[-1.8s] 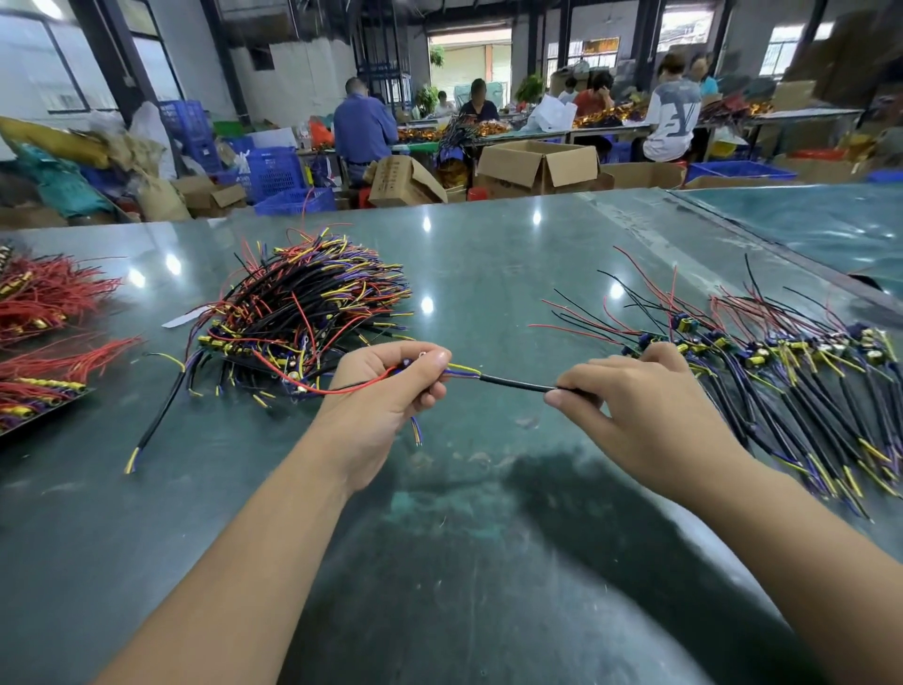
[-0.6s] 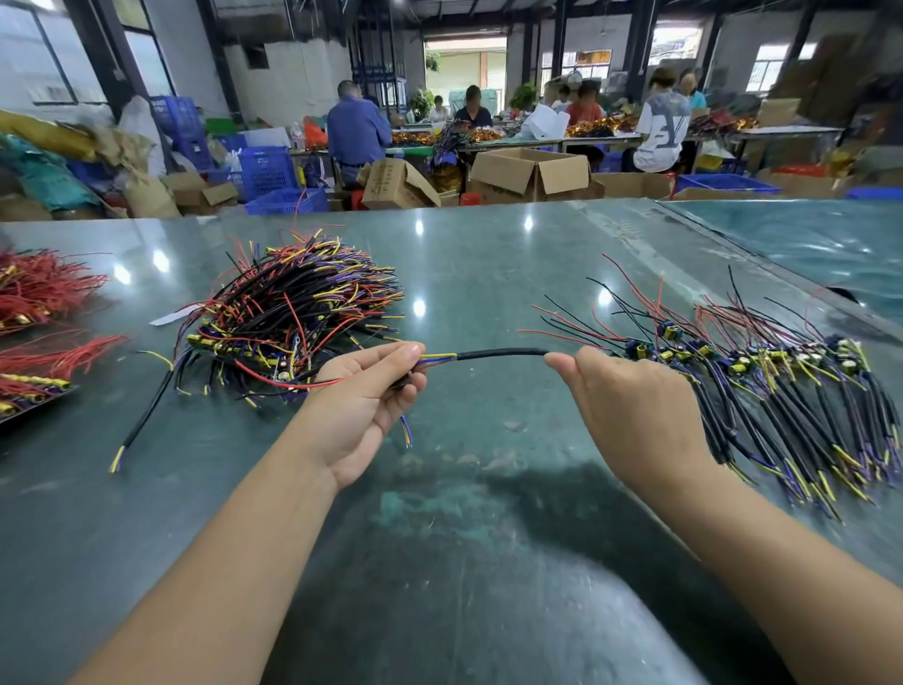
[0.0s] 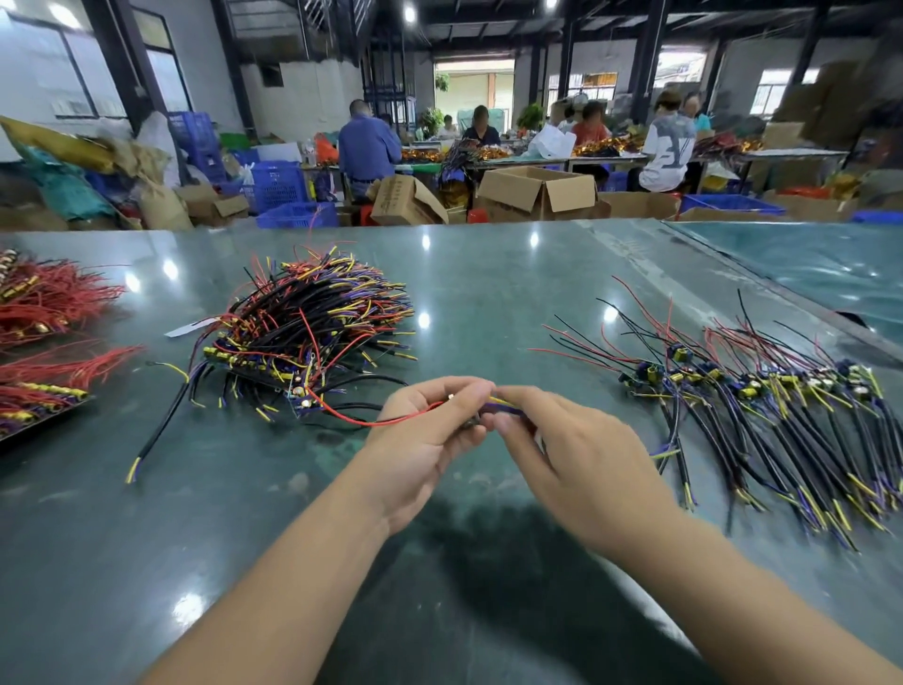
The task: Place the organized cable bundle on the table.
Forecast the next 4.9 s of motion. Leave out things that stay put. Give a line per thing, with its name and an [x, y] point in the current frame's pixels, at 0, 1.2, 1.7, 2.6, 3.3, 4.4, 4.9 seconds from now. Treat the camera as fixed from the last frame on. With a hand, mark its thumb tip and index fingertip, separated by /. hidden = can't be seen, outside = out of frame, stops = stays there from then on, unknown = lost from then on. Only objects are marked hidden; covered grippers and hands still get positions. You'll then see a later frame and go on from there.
black cable with small circuit board and red and black leads: [468, 405] [499, 412] [491, 403] [501, 401] [496, 398] [432, 376] [421, 373]
left hand: [487, 387]/[499, 389] [386, 346]/[408, 358] [416, 342]/[456, 352] [371, 344]/[435, 367] [371, 329]/[404, 331] [430, 358]/[449, 376] [413, 355]/[429, 368]
right hand: [490, 416]/[489, 400] [546, 427]/[577, 461] [540, 417]/[550, 453] [550, 411]/[556, 433] [542, 409]/[546, 430] [561, 410]/[558, 419] [560, 408]/[555, 412]

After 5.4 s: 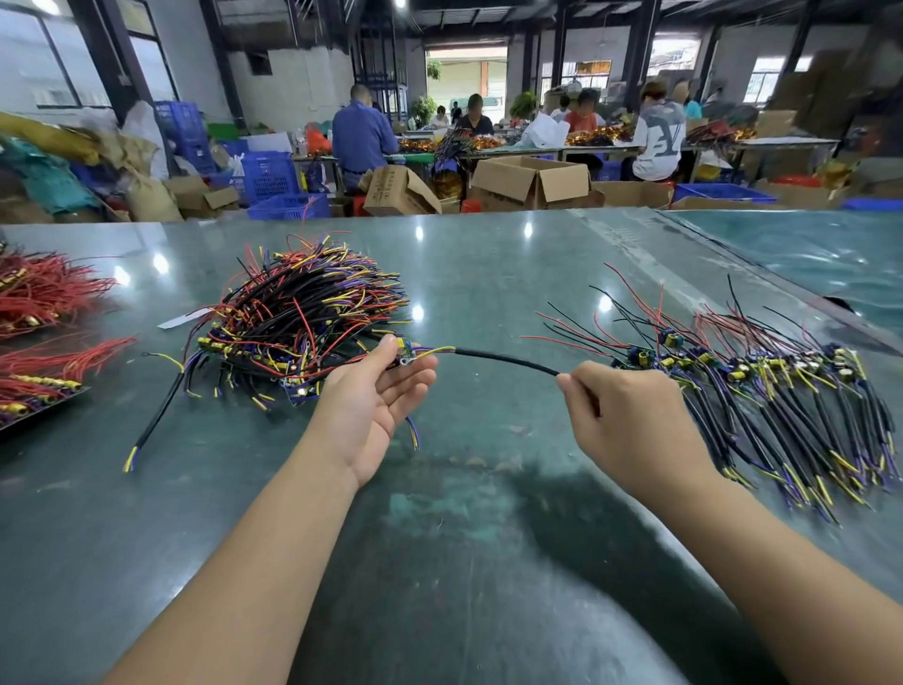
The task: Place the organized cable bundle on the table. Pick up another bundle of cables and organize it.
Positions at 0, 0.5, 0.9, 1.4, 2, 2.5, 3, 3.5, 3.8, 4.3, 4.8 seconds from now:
black cable with small circuit board and red and black leads: [404, 352] [425, 361] [442, 350] [742, 332] hidden hidden hidden hidden hidden hidden hidden
black cable with small circuit board and red and black leads: hidden hidden hidden hidden hidden [303, 341] [471, 385] [503, 385] [502, 394] [516, 417] [518, 419]
curved black cable with small circuit board and red and black leads: hidden hidden hidden hidden hidden [314, 325] [459, 370] [491, 382] [489, 392] [499, 413] [500, 414]
left hand: [395, 337]/[407, 348] [422, 345]/[446, 364] [422, 333]/[477, 348] [421, 343]/[457, 341] [318, 370]/[343, 351] [327, 324]/[336, 319] [424, 342]/[417, 329] [478, 392]/[485, 372] [515, 400]/[508, 400] [502, 399]/[513, 407] [505, 401]/[508, 402]
right hand: [566, 380]/[602, 413] [550, 398]/[553, 356] [519, 387]/[503, 386] [772, 354]/[763, 359] [562, 403]/[548, 396] [544, 407]/[525, 408] [524, 392]/[498, 385] [507, 397]/[495, 413] [507, 395]/[507, 408] [512, 393]/[522, 413] [519, 411]/[516, 407]

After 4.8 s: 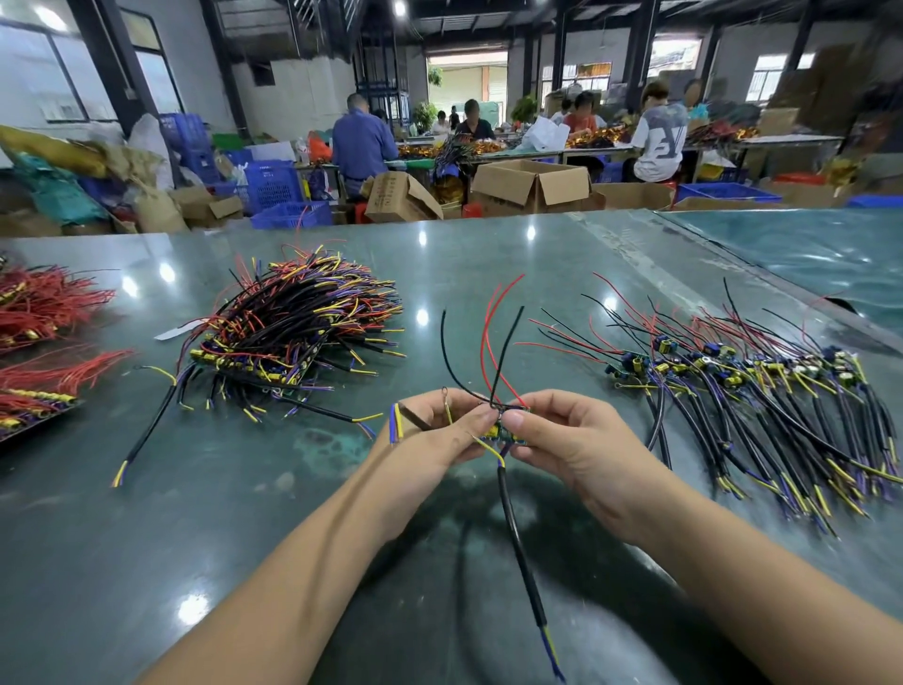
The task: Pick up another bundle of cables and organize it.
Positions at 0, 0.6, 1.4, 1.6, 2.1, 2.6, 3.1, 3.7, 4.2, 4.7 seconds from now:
black cable with small circuit board and red and black leads: [506, 431] [514, 427] [533, 424] [531, 429] [525, 438] [494, 449] [483, 501] [489, 493] [510, 449] [491, 464]
curved black cable with small circuit board and red and black leads: [485, 427] [486, 424] [356, 359] [333, 382] [325, 393] [315, 405] stops
left hand: [494, 412]/[498, 413] [481, 409]/[500, 412] [317, 347]/[334, 356] [351, 356]/[318, 357] [417, 378]/[430, 345] [482, 407]/[486, 414] [449, 370]/[445, 396] [366, 344]/[381, 359] [484, 417]/[499, 403] [465, 395]/[475, 398]
right hand: [507, 423]/[504, 418] [518, 422]/[502, 419] [520, 399]/[519, 386] [516, 404]/[519, 403] [507, 411]/[514, 421] [475, 467]/[488, 455] [470, 537]/[486, 514] [472, 526]/[496, 505] [496, 447]/[510, 450] [474, 483]/[493, 474]

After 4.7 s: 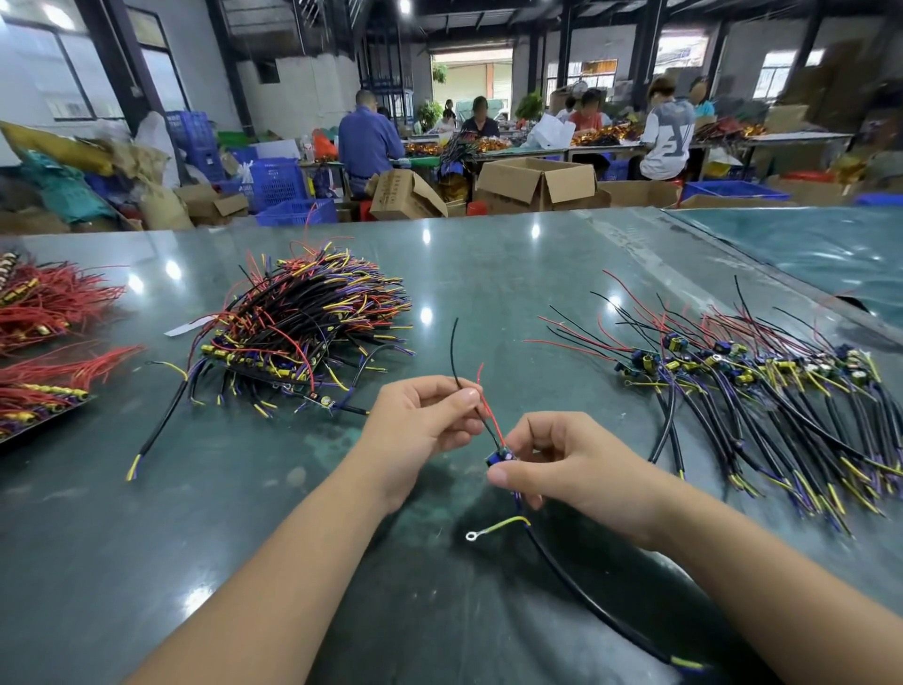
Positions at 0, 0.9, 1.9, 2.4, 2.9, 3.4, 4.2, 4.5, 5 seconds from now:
black cable with small circuit board and red and black leads: [501, 460] [520, 423] [479, 398] [470, 403] [467, 402] [448, 391] [406, 363] [407, 362] [421, 368]
left hand: [474, 392]/[484, 395] [523, 416]/[531, 405] [469, 373]/[492, 373] [499, 397]/[497, 392] [506, 412]/[497, 394] [482, 400]/[474, 379] [433, 365]/[424, 345] [436, 361]/[427, 342] [450, 362]/[441, 343]
right hand: [484, 479]/[503, 471] [500, 435]/[521, 408] [512, 407]/[517, 423] [499, 422]/[510, 435] [506, 429]/[497, 478] [501, 431]/[495, 463] [523, 413]/[518, 426] [529, 401]/[538, 416] [538, 385]/[548, 414]

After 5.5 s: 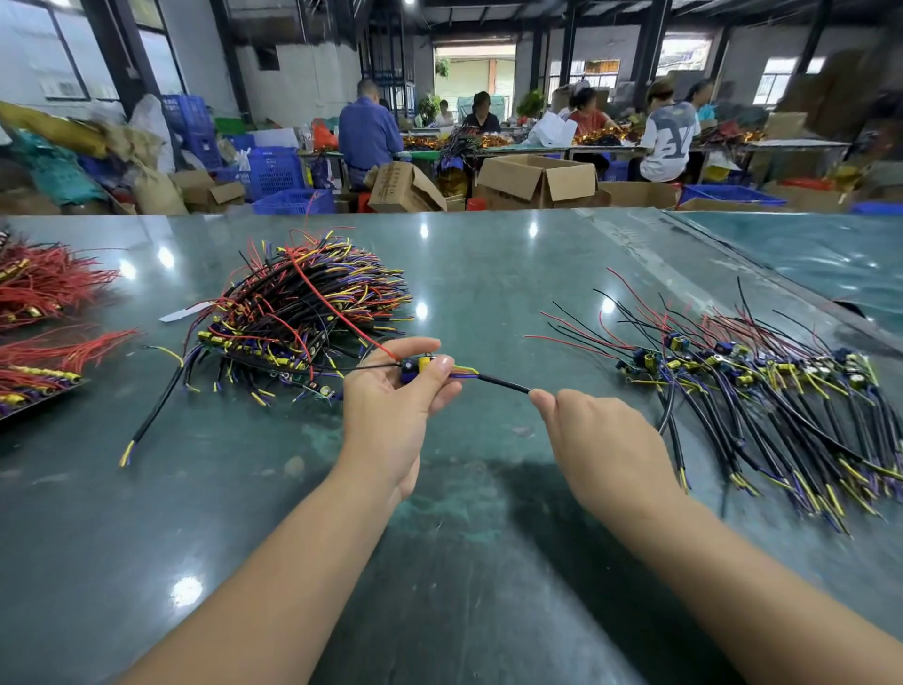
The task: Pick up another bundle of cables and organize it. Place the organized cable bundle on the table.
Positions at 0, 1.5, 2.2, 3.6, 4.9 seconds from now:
black cable with small circuit board and red and black leads: [419, 367] [772, 362] hidden hidden hidden
curved black cable with small circuit board and red and black leads: [325, 391] [325, 391] [314, 386] [512, 413] [520, 404]
left hand: [449, 361]/[441, 344] [440, 367]/[432, 340] [334, 402]/[343, 370] [496, 410]/[505, 400] [495, 407]/[495, 390]
right hand: [532, 385]/[571, 426] [735, 362]/[756, 385] [547, 411]/[533, 416] [518, 403]/[522, 419] [527, 395]/[528, 390]

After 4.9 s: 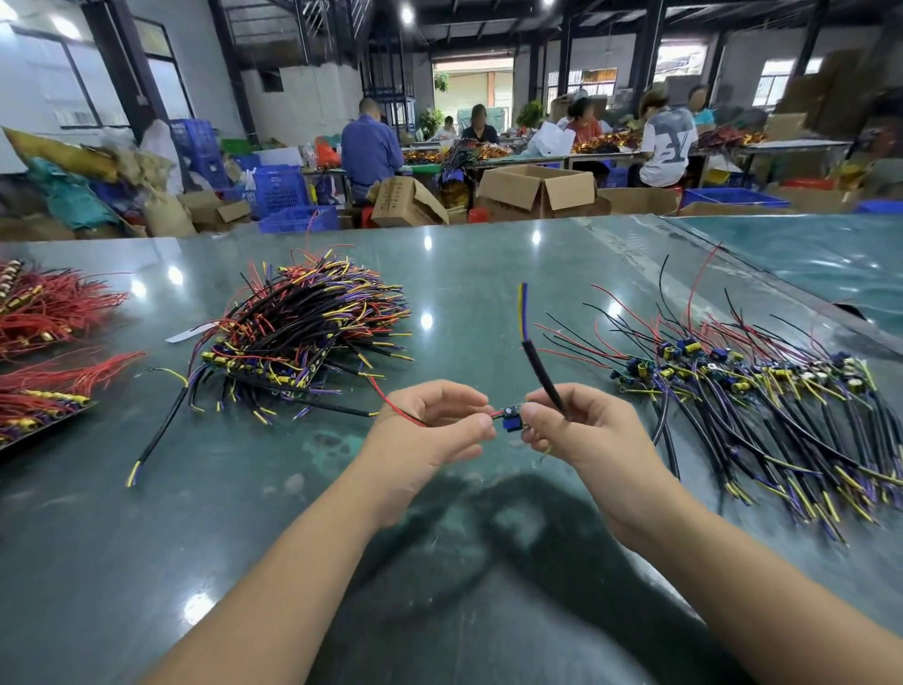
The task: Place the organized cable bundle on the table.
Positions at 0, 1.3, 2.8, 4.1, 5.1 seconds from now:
curved black cable with small circuit board and red and black leads: [512, 419] [500, 421] [494, 427] [480, 424] [453, 409]
left hand: [489, 422]/[489, 406] [365, 354]/[379, 350] [389, 362]/[412, 359] [491, 403]/[479, 410] [499, 414]/[482, 398]
right hand: [520, 409]/[521, 405] [508, 416]/[517, 418] [506, 437]/[510, 429] [513, 414]/[520, 421] [551, 390]/[550, 385]

